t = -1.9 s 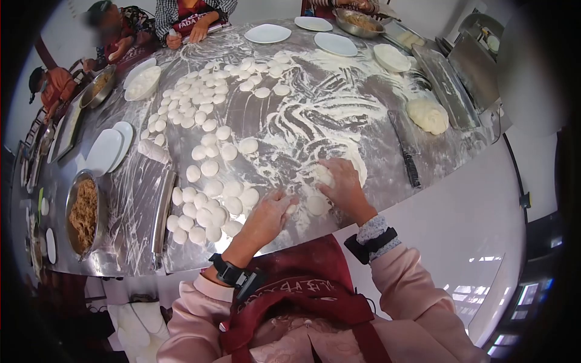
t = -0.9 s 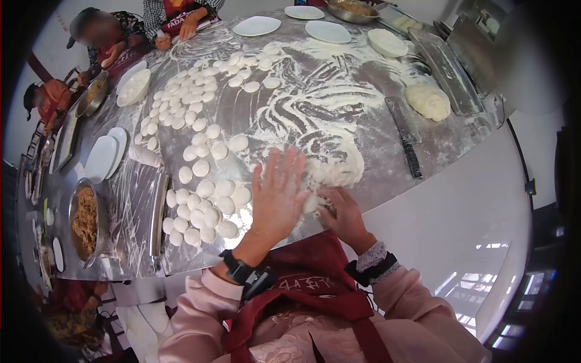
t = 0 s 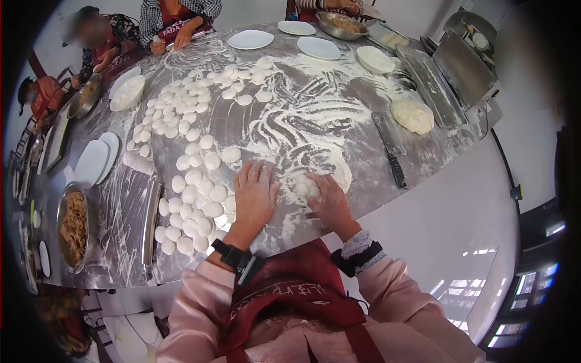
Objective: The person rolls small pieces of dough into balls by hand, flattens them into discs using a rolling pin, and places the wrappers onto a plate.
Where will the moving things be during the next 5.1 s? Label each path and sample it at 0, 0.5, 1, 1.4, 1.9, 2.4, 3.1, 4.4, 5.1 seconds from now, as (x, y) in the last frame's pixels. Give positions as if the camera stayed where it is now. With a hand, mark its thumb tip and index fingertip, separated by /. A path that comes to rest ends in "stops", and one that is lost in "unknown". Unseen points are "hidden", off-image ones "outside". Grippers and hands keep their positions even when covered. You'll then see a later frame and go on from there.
small white dough piece: hidden (287, 205) (282, 209) (276, 207) (268, 204) (260, 201) stops
small white dough piece: hidden hidden hidden hidden (321, 200) (300, 205) (299, 207) hidden (266, 193)
small white dough piece: hidden hidden hidden hidden hidden (312, 200) (321, 176) hidden (306, 192)
small white dough piece: hidden hidden (335, 181) (336, 183) (326, 183) (312, 192) (331, 177) (331, 177) (316, 192)
left hand: (281, 185)/(272, 165) (288, 212)/(285, 201) (281, 214)/(284, 202) (301, 209)/(292, 175) (280, 184)/(272, 162) (299, 211)/(299, 199) (302, 213)/(302, 198) (324, 201)/(321, 170) (309, 200)/(311, 184)
right hand: (308, 199)/(311, 175) (300, 207)/(297, 191) (328, 190)/(329, 174) (334, 190)/(331, 177) (334, 188)/(326, 174) (308, 208)/(307, 187) (350, 192)/(354, 173) (349, 190)/(351, 172) (313, 200)/(314, 189)

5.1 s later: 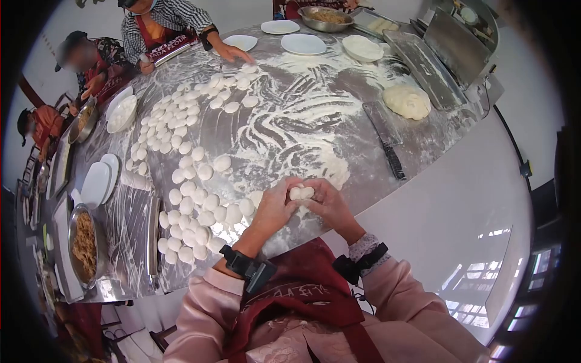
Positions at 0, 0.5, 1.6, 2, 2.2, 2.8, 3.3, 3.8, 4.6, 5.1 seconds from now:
small white dough piece: (296, 193) hidden (299, 197) (295, 206) (295, 207) (292, 219) (279, 214) (266, 209) stops
small white dough piece: (307, 192) hidden (316, 181) (316, 181) (316, 181) (316, 181) (316, 181) (312, 189) (293, 203) (286, 206)
left hand: (299, 202)/(300, 185) (296, 204)/(300, 191) (299, 206)/(303, 191) (298, 211)/(295, 195) (298, 214)/(297, 199) (298, 227)/(295, 211) (319, 200)/(313, 168) (258, 213)/(246, 181) (194, 258)/(187, 242) (194, 257)/(187, 241)
right hand: (303, 201)/(304, 190) (320, 191)/(318, 177) (345, 188)/(341, 178) (344, 188)/(341, 179) (345, 187)/(342, 179) (344, 187)/(341, 179) (343, 188)/(341, 174) (313, 196)/(310, 177) (295, 209)/(295, 191) (292, 214)/(285, 197)

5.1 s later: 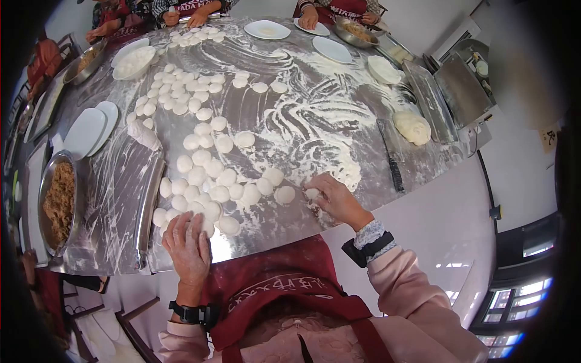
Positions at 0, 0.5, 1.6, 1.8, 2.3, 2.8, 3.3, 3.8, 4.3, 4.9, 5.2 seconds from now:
steel rolling pin with wrapped handle: (149, 204) (149, 204) (149, 204) (149, 204) (151, 187) (188, 232) (187, 241) (185, 248) (190, 246) (196, 261) (185, 240)
small white dough piece: hidden hidden (163, 211) (163, 211) (163, 211) (163, 211) (156, 206) (149, 200) (186, 201) (210, 229) (212, 228)
bunch of white dough discs: (200, 191) (200, 191) (213, 154) (240, 120) (222, 119) stops
left hand: (203, 234)/(198, 216) (202, 233)/(195, 213) (246, 200)/(228, 167) (223, 156)/(210, 123) (151, 207)/(136, 187) (181, 243)/(178, 211) (164, 223)/(161, 206) (150, 205)/(146, 197) (192, 200)/(186, 197) (202, 223)/(197, 220) (216, 206)/(213, 206)
right hand: (312, 203)/(309, 186) (280, 190)/(275, 161) (248, 188)/(241, 159) (290, 135)/(294, 107) (242, 170)/(251, 140) (231, 190)/(219, 171) (244, 207)/(236, 185) (229, 190)/(230, 189) (232, 199)/(229, 194) (229, 204)/(236, 208) (215, 166)/(224, 171)

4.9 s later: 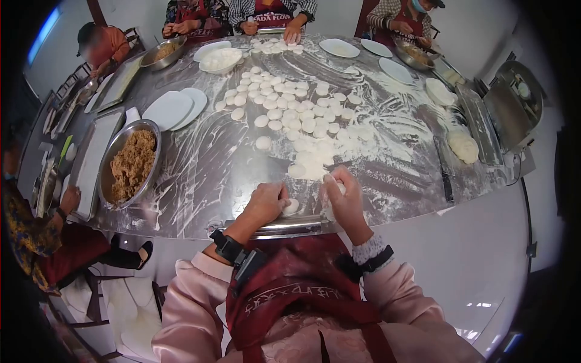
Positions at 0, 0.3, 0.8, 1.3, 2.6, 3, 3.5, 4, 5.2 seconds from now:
steel rolling pin with wrapped handle: (280, 227) (268, 210) (274, 212) (276, 225) (275, 219) (276, 228) (274, 214) (269, 211) (271, 226)
small white dough piece: (290, 207) (291, 207) (294, 206) (297, 206) (305, 204) (299, 204) (300, 200) hidden (251, 172)
left hand: (286, 199)/(282, 195) (302, 185)/(298, 186) (299, 186)/(295, 185) (293, 195)/(289, 193) (298, 198)/(297, 197) (290, 194)/(293, 190) (291, 194)/(293, 189) (298, 191)/(297, 186) (243, 169)/(237, 156)
right hand: (324, 177)/(327, 183) (311, 148)/(317, 155) (316, 155)/(321, 156) (322, 172)/(327, 174) (325, 174)/(330, 176) (328, 179)/(333, 184) (320, 162)/(326, 165) (315, 149)/(321, 153) (330, 178)/(335, 181)

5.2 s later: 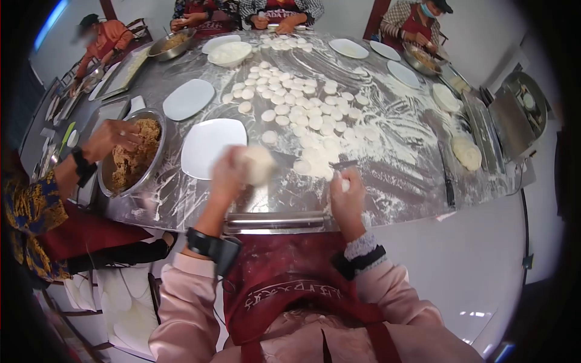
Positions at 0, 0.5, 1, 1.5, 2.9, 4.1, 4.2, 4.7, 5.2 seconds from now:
steel rolling pin with wrapped handle: (275, 221) (274, 214) (278, 215) (279, 216) (284, 219) (285, 222) (282, 221) (282, 222) (280, 207)
small white dough piece: (257, 165) (198, 140) (198, 140) (198, 140) hidden hidden hidden hidden hidden
small white dough piece: (302, 167) (302, 167) (302, 167) (302, 167) hidden hidden hidden (305, 205) hidden
left hand: (249, 162)/(243, 149) (310, 216)/(306, 202) (302, 222)/(309, 208) (302, 224)/(310, 210) (275, 191)/(282, 185) (288, 189)/(292, 180) (280, 184)/(280, 177) (306, 203)/(307, 198) (301, 190)/(298, 188)
right hand: (336, 175)/(341, 179) (329, 164)/(335, 167) (330, 166)/(336, 169) (330, 167)/(337, 170) (331, 173)/(337, 176) (331, 175)/(337, 178) (331, 176)/(336, 178) (331, 171)/(337, 175) (325, 155)/(331, 158)

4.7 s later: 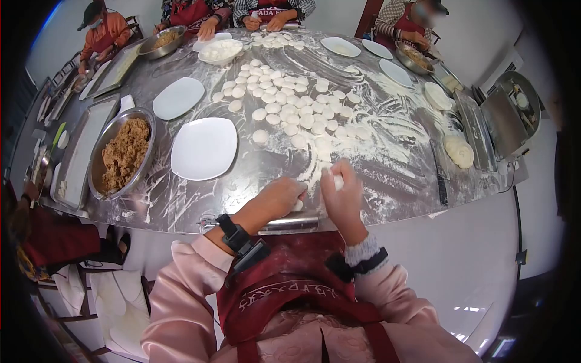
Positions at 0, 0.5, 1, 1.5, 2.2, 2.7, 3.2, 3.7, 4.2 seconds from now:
steel rolling pin with wrapped handle: (274, 223) (271, 208) (265, 203) (265, 206) (269, 213) (266, 208) (267, 215) (271, 224) (273, 224)
left hand: (298, 203)/(299, 198) (292, 190)/(290, 188) (293, 181)/(292, 179) (296, 185)/(296, 183) (292, 192)/(296, 187) (296, 186)/(300, 181) (296, 193)/(296, 189) (292, 194)/(293, 191) (288, 194)/(290, 190)
right hand: (323, 171)/(330, 175) (317, 154)/(323, 158) (311, 140)/(317, 142) (314, 149)/(320, 151) (322, 163)/(327, 166) (316, 151)/(322, 153) (324, 167)/(330, 170) (327, 175)/(332, 178) (329, 181)/(335, 184)

